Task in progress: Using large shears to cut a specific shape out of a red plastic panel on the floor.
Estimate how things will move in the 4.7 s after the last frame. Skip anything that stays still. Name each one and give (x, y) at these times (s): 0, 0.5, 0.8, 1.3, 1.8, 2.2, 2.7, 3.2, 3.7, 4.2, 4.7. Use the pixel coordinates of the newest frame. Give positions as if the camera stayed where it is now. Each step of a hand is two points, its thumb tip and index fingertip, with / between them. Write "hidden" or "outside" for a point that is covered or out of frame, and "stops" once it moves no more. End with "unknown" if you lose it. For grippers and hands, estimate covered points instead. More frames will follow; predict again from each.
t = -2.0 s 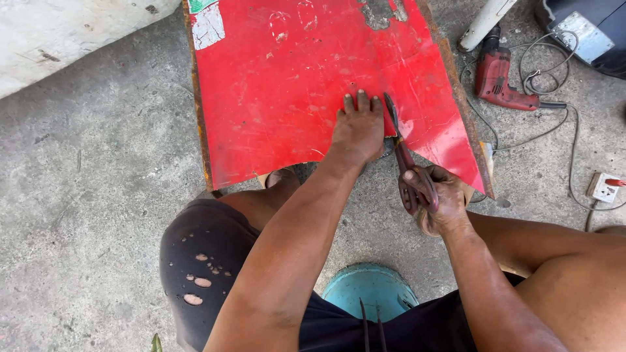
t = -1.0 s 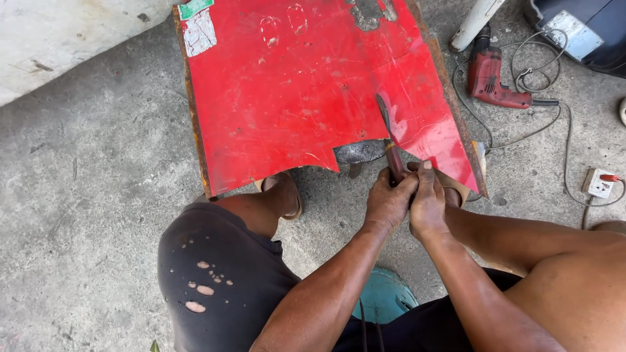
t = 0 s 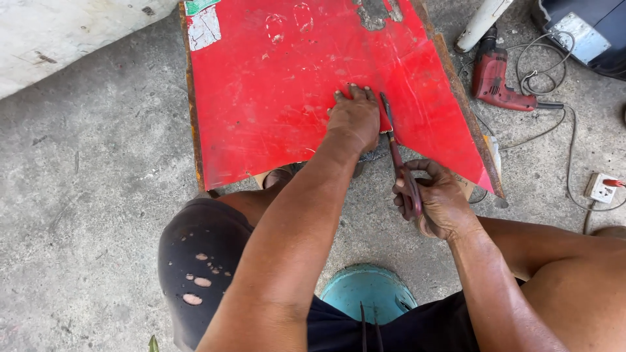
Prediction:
large shears with maroon handles: (397, 156) (404, 155) (406, 150) (401, 150) (398, 149) (397, 149) (393, 151) (399, 150) (404, 140) (402, 140) (396, 146)
left hand: (371, 138)/(364, 90) (371, 132)/(365, 90) (372, 130)/(366, 90) (368, 140)/(369, 93) (434, 170)/(428, 162) (429, 166)/(412, 160) (421, 176)/(404, 174) (365, 130)/(367, 89) (366, 128)/(365, 90) (367, 135)/(368, 91) (433, 168)/(403, 163)
right hand: (400, 180)/(409, 164) (405, 170)/(415, 148) (411, 155)/(418, 149) (387, 169)/(401, 163) (401, 164)/(404, 158) (425, 158)/(409, 162) (424, 156)/(415, 159) (405, 171)/(421, 149) (413, 145)/(422, 143) (401, 154)/(411, 155) (408, 161)/(406, 162)

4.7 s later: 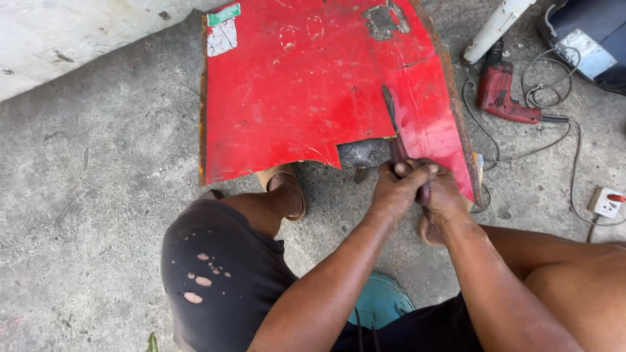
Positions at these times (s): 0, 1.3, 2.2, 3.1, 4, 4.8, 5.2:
large shears with maroon handles: (399, 149) (400, 179) (433, 226) (422, 175) (418, 161) (406, 158) (410, 156)
large red panel: (326, 83) (331, 58) (326, 97) (327, 95) (330, 93) (324, 96) (324, 88)
left hand: (434, 170)/(406, 165) (352, 133)/(342, 66) (340, 153)/(343, 136) (359, 143)/(365, 119) (361, 144)/(369, 115) (354, 152)/(361, 120) (327, 192)/(344, 219)
right hand: (410, 163)/(409, 165) (430, 187)/(419, 195) (448, 260)/(444, 227) (431, 187)/(425, 191) (442, 167)/(420, 175) (409, 168)/(417, 177) (422, 171)/(412, 172)

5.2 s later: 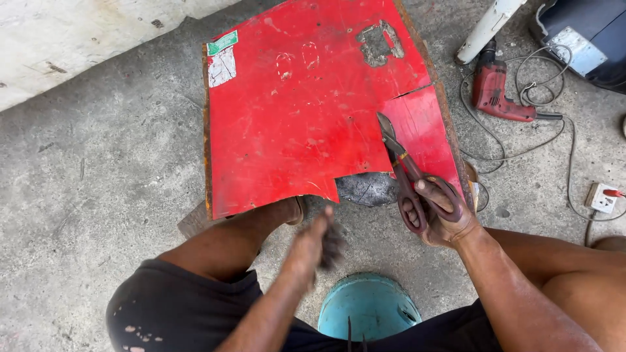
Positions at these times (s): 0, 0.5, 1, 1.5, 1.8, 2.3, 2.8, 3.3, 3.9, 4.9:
large shears with maroon handles: (407, 169) (414, 163) (409, 165) (402, 170) (404, 169) (400, 165) (399, 166) (397, 164) (394, 165) (401, 168)
large red panel: (318, 106) (302, 107) (297, 104) (312, 108) (314, 103) (320, 104) (321, 105) (318, 101) (318, 101) (331, 98)
left hand: (325, 208)/(342, 234) (263, 185)/(277, 190) (254, 178)/(267, 187) (371, 202)/(356, 148) (361, 162)/(367, 129) (367, 159)/(373, 129) (372, 166)/(382, 133) (421, 194)/(407, 199) (419, 191)/(406, 188) (369, 170)/(356, 127)
right hand: (420, 185)/(409, 185) (431, 174)/(416, 175) (424, 175)/(403, 171) (418, 181)/(405, 175) (421, 179)/(408, 176) (388, 181)/(400, 182) (383, 186)/(396, 184) (385, 183)/(395, 182) (422, 162)/(405, 174) (429, 175)/(413, 186)

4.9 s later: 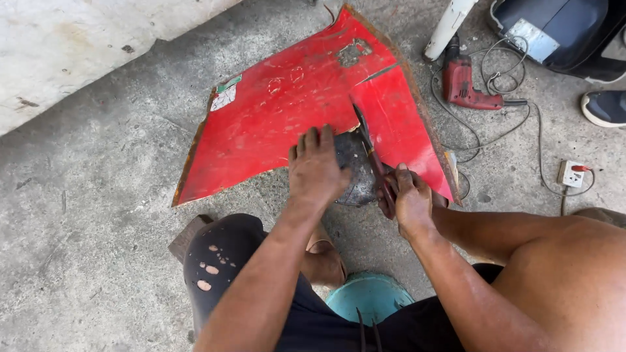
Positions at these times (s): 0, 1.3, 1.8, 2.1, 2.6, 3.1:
large shears with maroon handles: (376, 163) (386, 175) (421, 190) (464, 144) (406, 185) (372, 213)
large red panel: (298, 103) (299, 106) (288, 107) (267, 108) (230, 120) (230, 120)
small pointed red panel piece: hidden hidden hidden hidden (359, 170) (328, 174)
left hand: (345, 168)/(328, 128) (330, 153)/(336, 127) (320, 145)/(330, 124) (292, 146)/(314, 128) (328, 203)/(312, 187) (315, 196)/(315, 191)
right hand: (403, 167)/(390, 179) (398, 181)/(396, 182) (442, 238)/(433, 196) (449, 179)/(467, 140) (392, 215)/(405, 201) (367, 245)/(378, 209)

